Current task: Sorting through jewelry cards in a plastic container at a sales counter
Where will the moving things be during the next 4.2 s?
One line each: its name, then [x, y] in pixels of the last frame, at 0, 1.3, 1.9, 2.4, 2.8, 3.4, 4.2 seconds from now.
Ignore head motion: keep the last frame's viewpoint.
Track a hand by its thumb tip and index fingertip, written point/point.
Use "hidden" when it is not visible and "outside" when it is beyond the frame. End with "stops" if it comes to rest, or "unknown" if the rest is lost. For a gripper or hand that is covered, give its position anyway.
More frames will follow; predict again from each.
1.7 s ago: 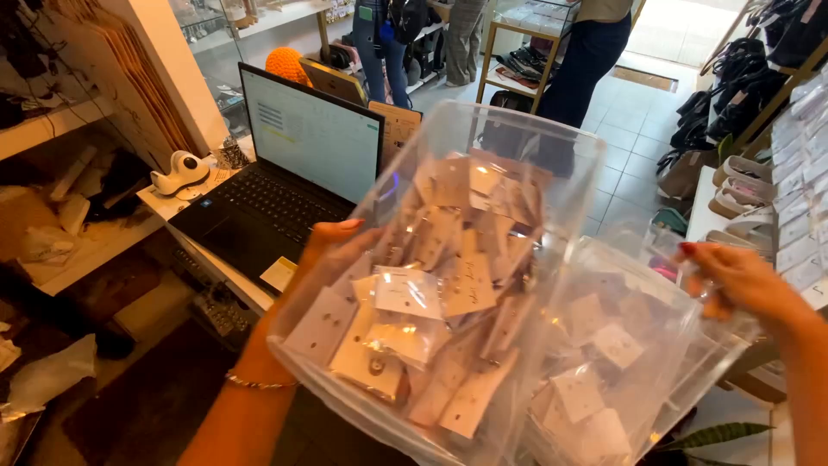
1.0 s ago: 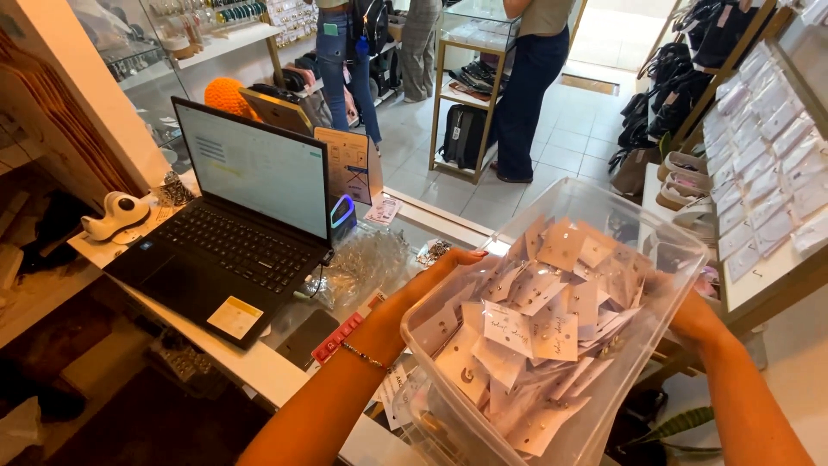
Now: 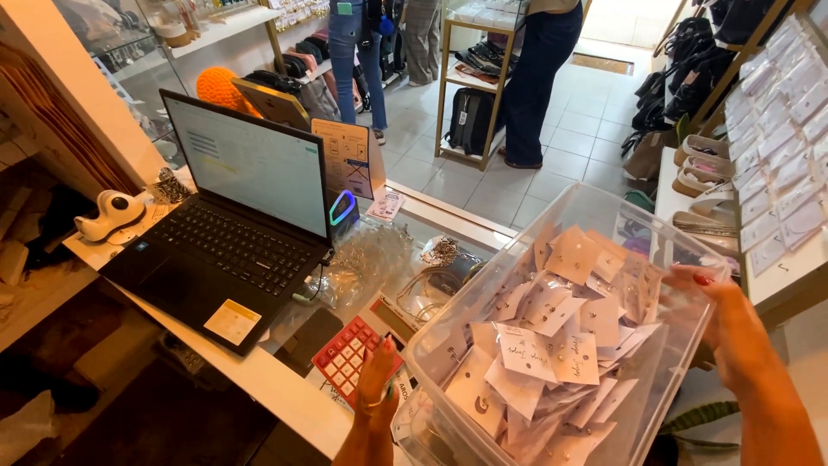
white earring card with script and price sticker: [527, 352] [525, 366] [511, 356] [492, 341] [486, 343] [485, 344] [493, 346]
left hand: [392, 368]/[395, 343] [450, 449]/[402, 330] outside [524, 452]/[512, 444] [523, 449]/[510, 439] [519, 463]/[524, 460] outside
right hand: [706, 280]/[673, 271] [699, 265]/[710, 246] [600, 392]/[590, 403] [597, 413]/[556, 378] [589, 422]/[565, 406] [596, 425]/[602, 437] [584, 376]/[582, 388]

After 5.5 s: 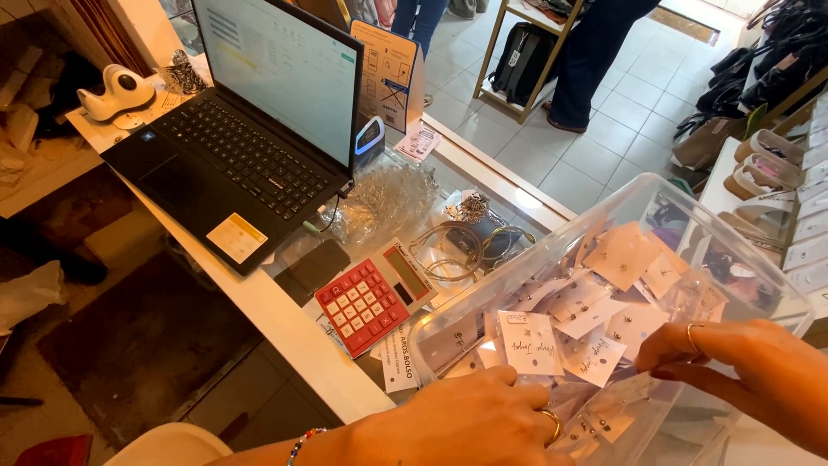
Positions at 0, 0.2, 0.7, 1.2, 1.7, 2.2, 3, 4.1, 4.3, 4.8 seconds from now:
white earring card with script and price sticker: [529, 343] [532, 344] [535, 343] [522, 345] [559, 316] hidden hidden hidden hidden hidden
left hand: outside [538, 460]/[540, 459] outside/[466, 407] [469, 417]/[495, 381] [513, 434]/[532, 339] outside/[528, 369] outside/[502, 462] [535, 447]/[479, 383] [430, 373]/[473, 366] [426, 370]/[481, 339]
right hand: [663, 373]/[647, 375] [685, 376]/[650, 403] [604, 406]/[557, 411] [616, 357]/[571, 317] [641, 336]/[619, 301] [582, 443]/[551, 436] [589, 396]/[544, 357] [577, 326]/[547, 328] [586, 324]/[554, 321] [585, 323]/[566, 340]

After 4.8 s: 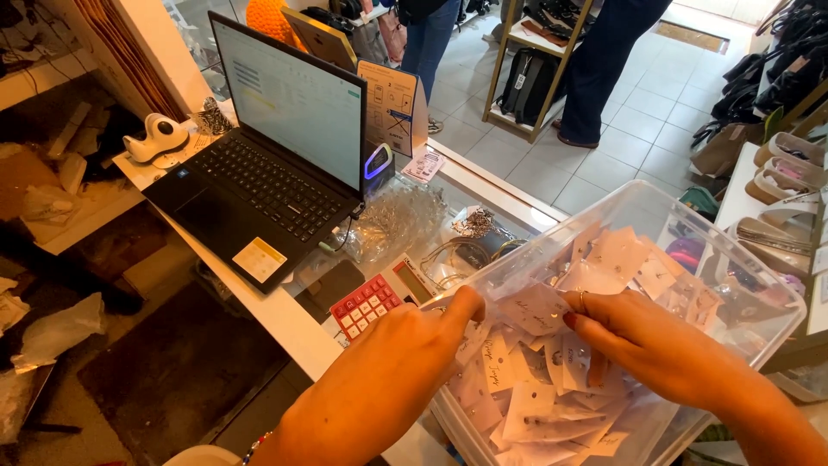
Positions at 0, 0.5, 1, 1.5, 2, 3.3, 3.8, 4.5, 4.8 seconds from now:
bagged earring card with cursive logo: hidden [590, 361] [530, 276] stops
left hand: [418, 357]/[465, 327] [429, 357]/[470, 347] [463, 353]/[478, 355] [456, 355]/[469, 352] [483, 440]/[472, 430] [471, 435]/[464, 433] [481, 432]/[525, 429] [449, 457]/[460, 390] [448, 458]/[456, 396]
right hand: [567, 314]/[553, 334] [578, 314]/[597, 288] [551, 413]/[551, 422] [584, 426]/[587, 434] [609, 427]/[603, 433] [565, 449]/[556, 442] [560, 448]/[560, 441] [527, 412]/[496, 370] [540, 427]/[526, 415]

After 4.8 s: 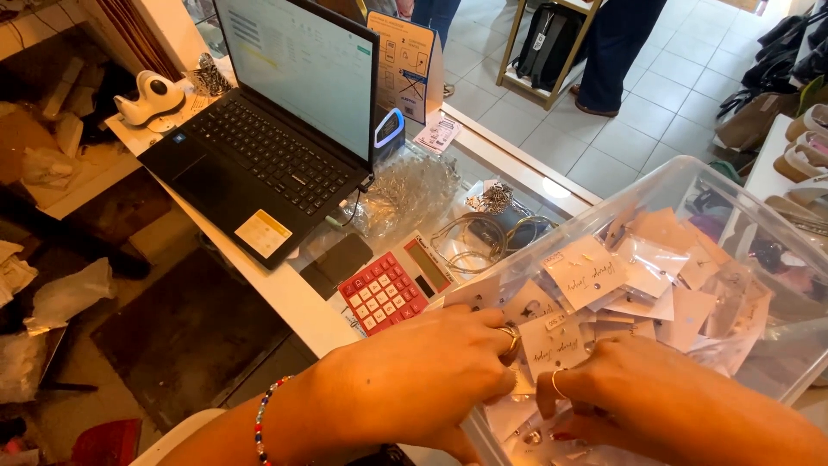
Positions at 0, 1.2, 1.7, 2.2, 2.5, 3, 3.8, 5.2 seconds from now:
left hand: outside/[481, 402] [468, 385]/[463, 394] [457, 387]/[464, 389] [452, 379]/[460, 383] [451, 383]/[462, 381] [452, 385]/[462, 381] [455, 382]/[463, 380] [444, 412]/[428, 371]
right hand: [570, 434]/[554, 420] [589, 400]/[570, 368] [565, 437]/[591, 431] [583, 434]/[549, 426] [566, 412]/[510, 418] [546, 450]/[503, 398] [544, 416]/[592, 420] [516, 366]/[482, 366]

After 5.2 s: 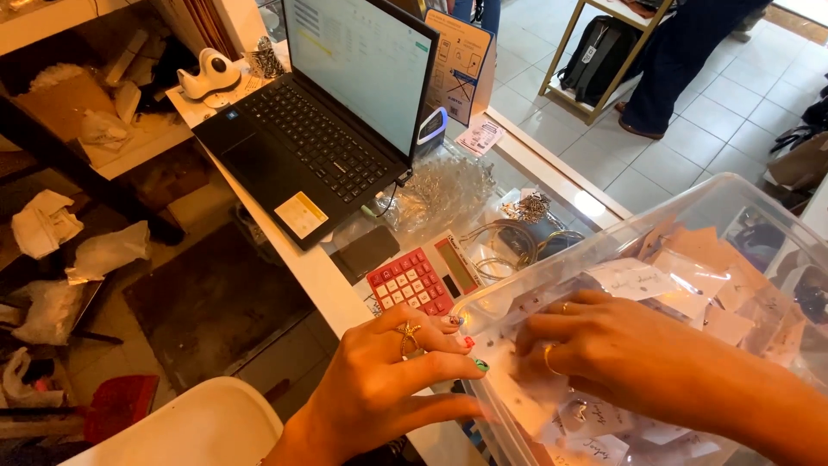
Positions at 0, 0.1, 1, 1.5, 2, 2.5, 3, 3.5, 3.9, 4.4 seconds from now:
clear plastic bin of jewelry cards: [666, 337] [666, 337] [666, 337] [666, 337] [666, 337] [656, 346] [636, 353] [647, 355] [662, 354] [667, 356]
left hand: [489, 409]/[477, 367] [487, 406]/[475, 368] [498, 438]/[475, 376] [487, 440]/[465, 382] [485, 440]/[466, 381] [481, 439]/[456, 401] [441, 456]/[459, 450] [525, 454]/[508, 436] [495, 440]/[468, 441] [486, 442]/[463, 446]
right hand: [553, 377]/[518, 372] [566, 390]/[542, 392] [583, 380]/[549, 386] [569, 375]/[541, 369] [592, 419]/[563, 405] [576, 433]/[528, 375] [620, 460]/[576, 436] [595, 414]/[546, 333] [602, 426]/[554, 314] [615, 424]/[551, 309]

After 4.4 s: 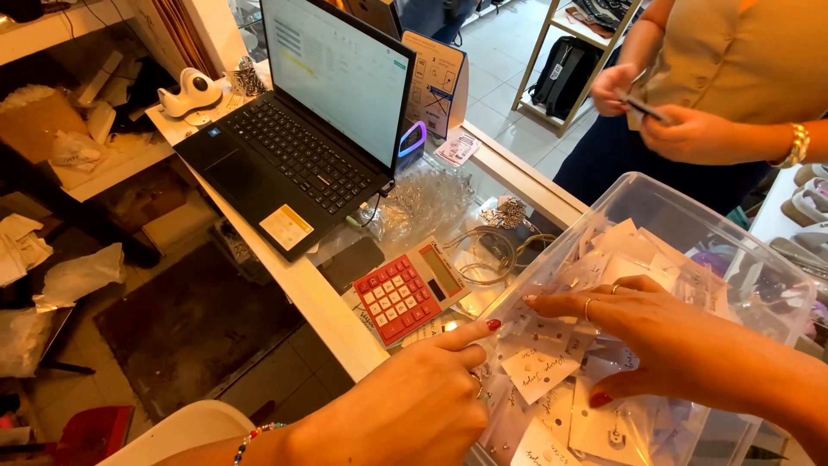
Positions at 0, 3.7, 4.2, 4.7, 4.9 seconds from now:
clear plastic bin of jewelry cards: [631, 337] [645, 253] stops
left hand: [471, 422]/[450, 429] [565, 174]/[567, 111] [572, 348]/[555, 292] [533, 333]/[570, 310] [534, 323]/[591, 292]
right hand: [589, 402]/[526, 300] [620, 302]/[614, 305] [627, 293]/[629, 288] [599, 253]/[579, 235] [606, 260]/[578, 234]

